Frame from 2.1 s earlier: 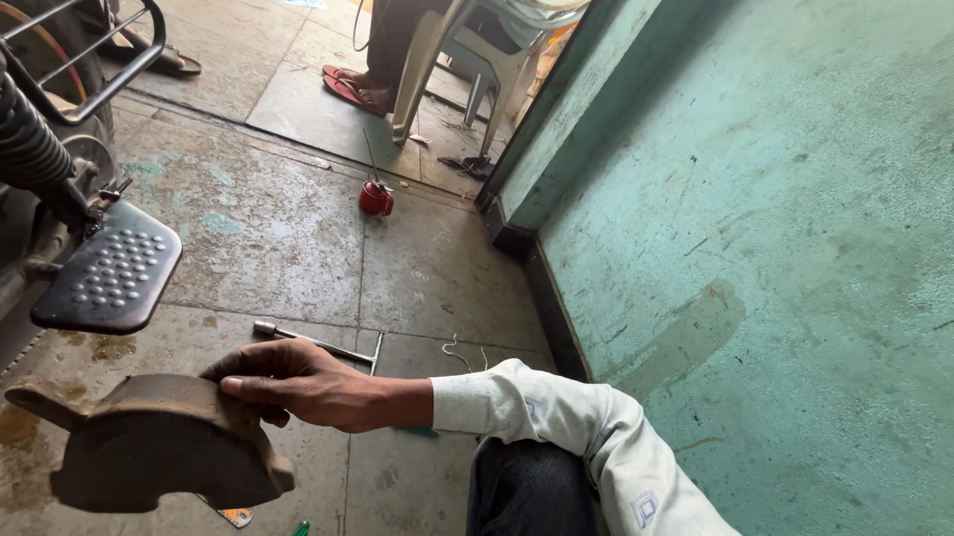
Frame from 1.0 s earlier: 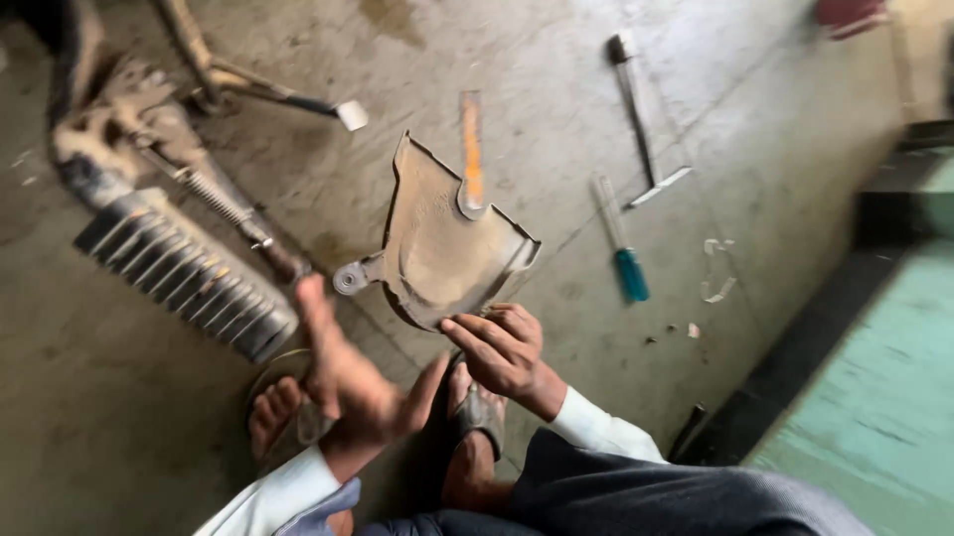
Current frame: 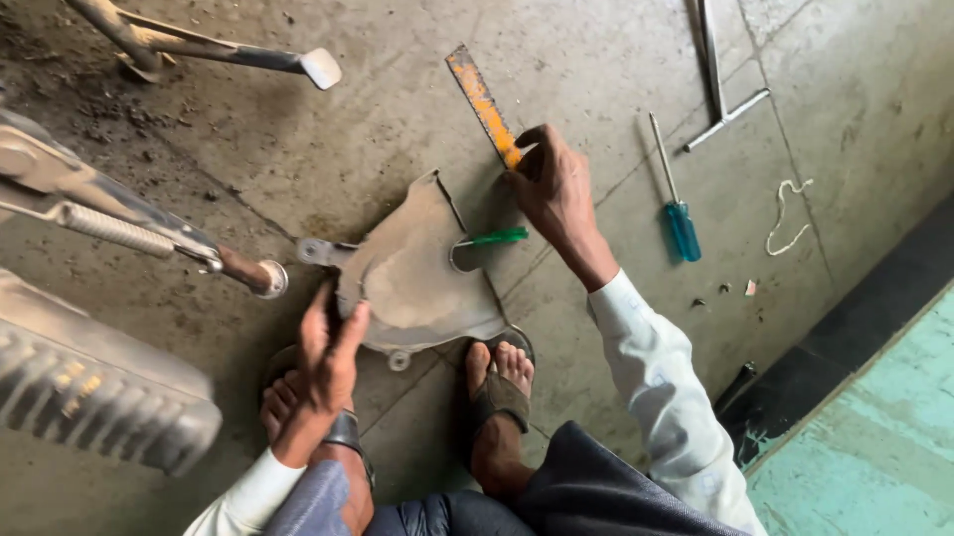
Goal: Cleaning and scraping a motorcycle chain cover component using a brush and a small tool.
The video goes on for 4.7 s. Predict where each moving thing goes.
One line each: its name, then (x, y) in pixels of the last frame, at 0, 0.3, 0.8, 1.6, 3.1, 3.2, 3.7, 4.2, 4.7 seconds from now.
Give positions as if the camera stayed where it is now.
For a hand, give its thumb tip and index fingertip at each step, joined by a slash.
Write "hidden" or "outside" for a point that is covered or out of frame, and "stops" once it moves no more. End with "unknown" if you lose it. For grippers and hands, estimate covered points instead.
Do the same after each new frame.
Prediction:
grey motorcycle chain cover: (413, 275) (388, 298) (423, 248) (417, 235) (431, 222) (431, 225) (438, 227) (385, 241) (388, 258)
orange hacksaw blade scraper: (484, 107) (505, 129) (505, 129) (470, 199) (396, 290) (387, 299) (381, 261) (412, 282) (392, 248)
small green screwdriver: (495, 237) (496, 240) (620, 240) (566, 221) stops
left hand: (364, 307)/(366, 273) (316, 317)/(328, 284) (376, 266)/(328, 218) (395, 302)/(346, 261) (407, 303)/(362, 251) (406, 301)/(361, 251) (399, 313)/(375, 250) (324, 271)/(317, 224) (343, 286)/(334, 239)
right hand: (513, 174)/(525, 143) (527, 256)/(522, 232) (599, 229)/(624, 211) (529, 202)/(525, 191) (448, 315)/(433, 279) (449, 316)/(427, 278) (455, 289)/(428, 246) (472, 287)/(468, 250) (464, 270)/(455, 232)

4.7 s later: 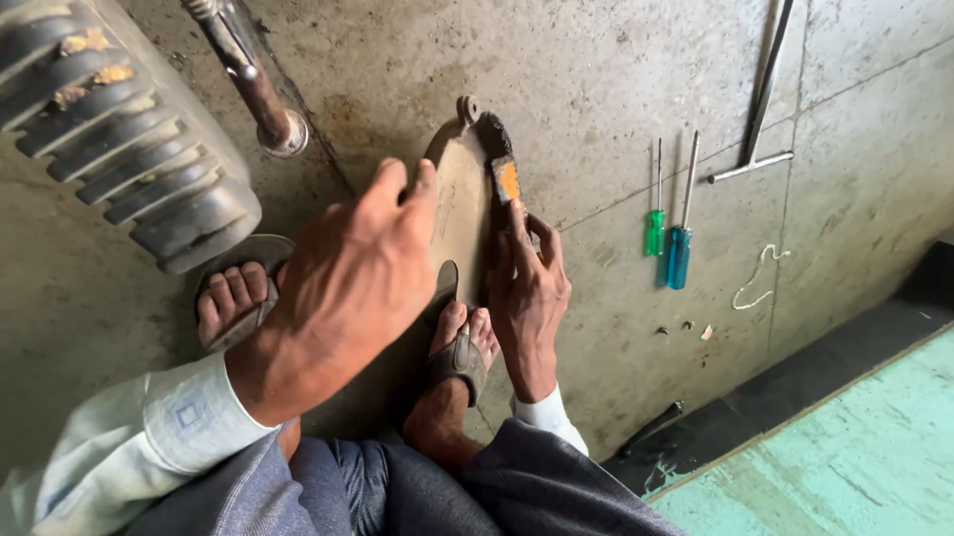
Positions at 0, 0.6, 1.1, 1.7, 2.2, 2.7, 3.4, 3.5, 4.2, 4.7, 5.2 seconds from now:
grey motorcycle chain cover: (465, 201) (490, 165) (516, 169) (533, 160) (538, 152) (538, 155) (537, 153) (539, 153) (511, 163) (476, 140) (502, 158)
orange hacksaw blade scraper: (508, 191) (558, 220) (613, 262) (582, 228) (582, 221) (594, 211) (579, 207) (573, 208) (563, 199) (497, 204) (554, 202)
left hand: (407, 214)/(414, 159) (421, 175)/(451, 151) (471, 163)/(477, 148) (492, 153)/(496, 147) (493, 155)/(489, 147) (488, 153)/(512, 139) (488, 150)/(525, 130) (488, 158)/(531, 139) (451, 172)/(475, 157) (424, 123)/(467, 108) (420, 158)/(472, 140)
right hand: (506, 241)/(517, 199) (550, 244)/(571, 212) (621, 261)/(637, 263) (587, 209)/(594, 217) (592, 214)/(597, 223) (592, 205)/(594, 210) (584, 205)/(585, 203) (573, 205)/(576, 204) (551, 187)/(550, 192) (531, 206)/(532, 206) (562, 203)/(556, 205)

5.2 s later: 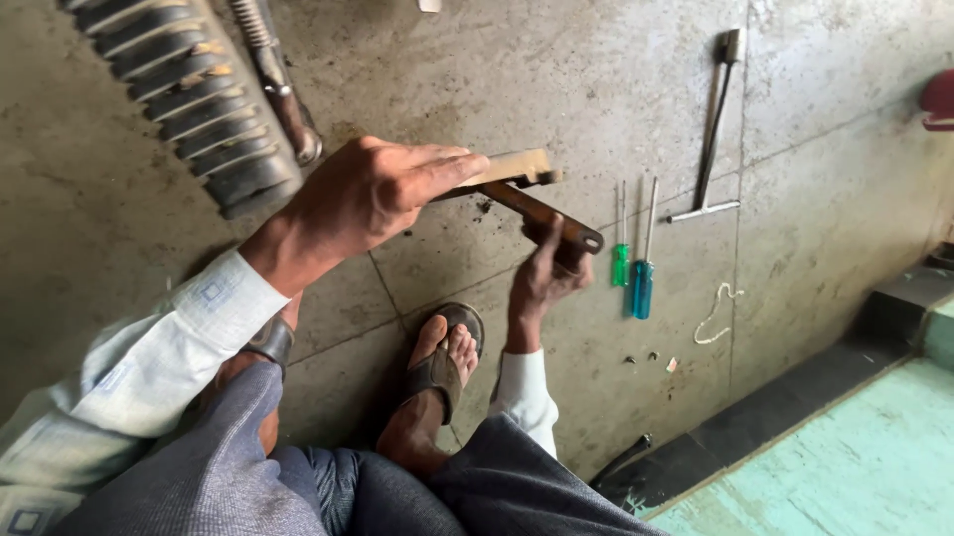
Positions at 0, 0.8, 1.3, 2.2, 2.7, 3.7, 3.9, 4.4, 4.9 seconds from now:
grey motorcycle chain cover: (499, 171) (500, 178) (508, 187) (521, 202) (479, 128) (423, 160) (431, 183) (448, 189) (452, 204)
orange hacksaw blade scraper: (541, 216) (495, 210) (493, 219) (504, 246) (547, 309) (595, 315) (520, 279) (514, 165) (498, 186)
left hand: (432, 166)/(477, 153) (422, 177)/(475, 163) (425, 191)/(486, 164) (458, 207)/(504, 188) (399, 239)/(485, 219) (404, 174)/(433, 135) (381, 206)/(374, 158) (392, 207)/(377, 159) (384, 206)/(387, 170)
right hand: (548, 220)/(543, 222) (528, 212)/(525, 217) (529, 216)/(526, 223) (505, 246)/(506, 253) (558, 311)/(555, 311) (609, 322)/(600, 316) (541, 291)/(542, 280) (527, 166)/(533, 168) (525, 173)/(524, 167)

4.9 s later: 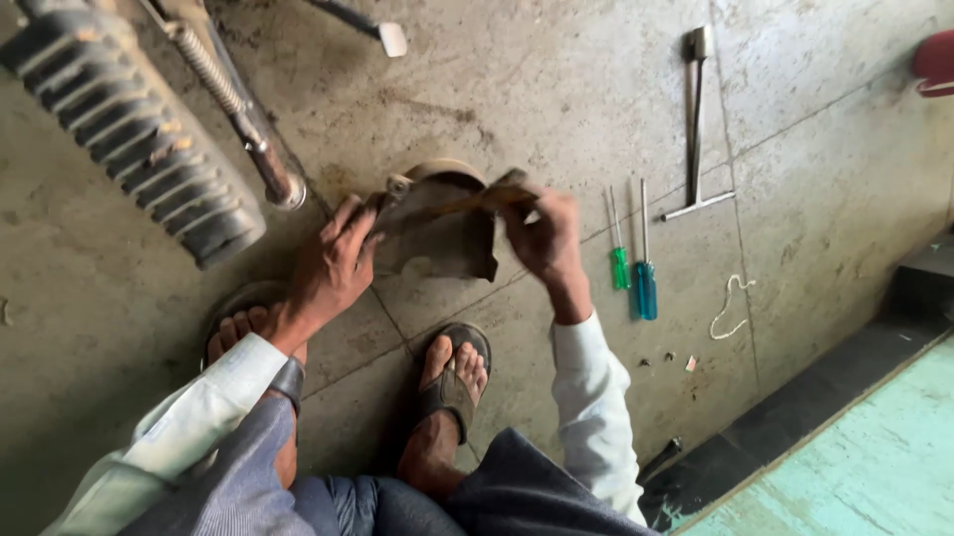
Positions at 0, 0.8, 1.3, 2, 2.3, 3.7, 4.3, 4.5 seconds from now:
grey motorcycle chain cover: (438, 223) (451, 234) (451, 238) (445, 246) (446, 248) (430, 231) stops
orange hacksaw blade scraper: (477, 201) (496, 223) (502, 255) (455, 265) (461, 280) (486, 253) (498, 265) (494, 264)
left hand: (374, 234)/(372, 199) (380, 238)/(385, 206) (382, 241)/(388, 206) (382, 248)/(382, 217) (379, 248)/(385, 217) (364, 232)/(364, 203) stops
right hand: (501, 185)/(500, 180) (500, 248)/(489, 239) (488, 257)/(476, 251) (473, 260)/(471, 255) (471, 275)/(467, 269) (485, 268)/(468, 252) (478, 273)/(460, 259) (483, 286)/(456, 260)

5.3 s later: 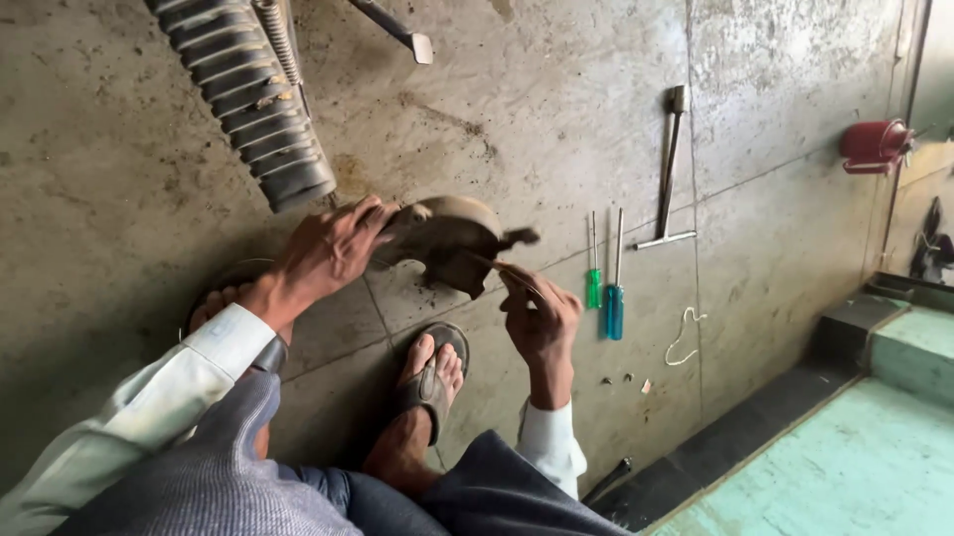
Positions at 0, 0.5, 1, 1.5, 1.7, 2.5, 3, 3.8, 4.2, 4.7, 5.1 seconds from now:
orange hacksaw blade scraper: (514, 275) (514, 272) (508, 285) (506, 281) (508, 283) (510, 290) (503, 290) (513, 290) (497, 300) (507, 271) (531, 270)
left hand: (377, 239)/(383, 211) (377, 236)/(383, 215) (375, 236)/(386, 213) (382, 236)/(391, 214) (375, 236)/(393, 215) (382, 241)/(390, 219) (375, 239)/(392, 216) (383, 242)/(392, 224) (379, 245)/(395, 227) (383, 239)/(396, 220) (391, 255)/(396, 229)
right hand: (504, 280)/(492, 264) (505, 290)/(488, 271) (490, 287)/(479, 275) (500, 285)/(492, 274) (506, 281)/(497, 269) (507, 293)/(498, 283) (494, 297)/(485, 285) (513, 300)/(506, 293) (505, 303)/(498, 296) (523, 279)/(519, 278) (527, 276)/(521, 274)

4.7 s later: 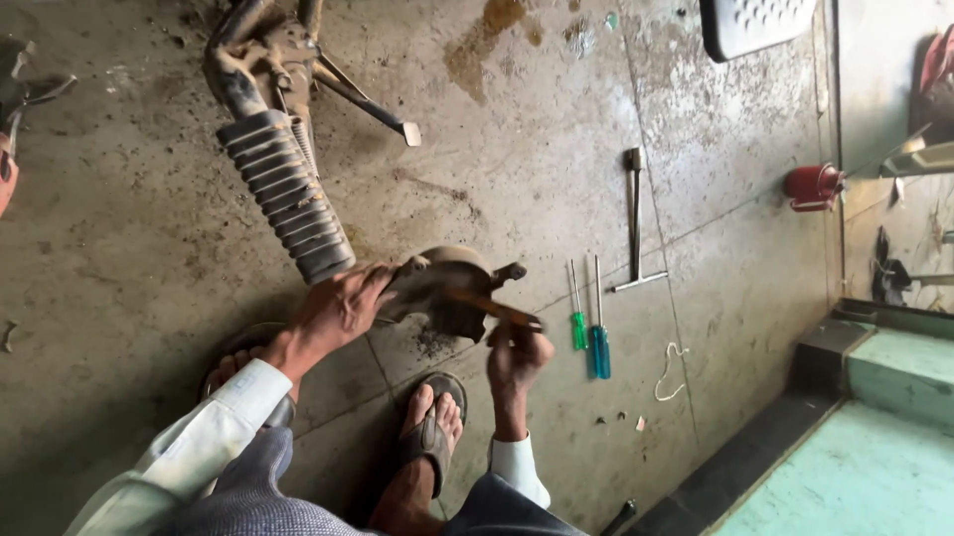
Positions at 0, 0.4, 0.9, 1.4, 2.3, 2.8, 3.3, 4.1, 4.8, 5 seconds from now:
grey motorcycle chain cover: (444, 292) (437, 299) (490, 239) (478, 227) (447, 242) (464, 269) (386, 340) (395, 332) (439, 327) (444, 338)
orange hacksaw blade scraper: (493, 308) (515, 306) (558, 354) (532, 352) (535, 353) (531, 346) (465, 326) (480, 307) (521, 319) (479, 333)
left hand: (379, 287)/(390, 269) (388, 301)/(391, 277) (442, 278)/(466, 262) (458, 316)/(495, 244) (456, 304)/(491, 220) (467, 323)/(500, 222) (347, 338)/(366, 322) (382, 311)/(416, 305) (428, 347)/(450, 265) (433, 369)/(453, 267)
right hand: (509, 314)/(505, 314) (512, 312)/(506, 311) (575, 365)/(566, 368) (547, 360)/(538, 361) (550, 363)/(538, 367) (549, 360)/(535, 367) (473, 327)/(477, 317) (486, 308)/(491, 303) (502, 310)/(499, 306) (477, 324)/(472, 319)

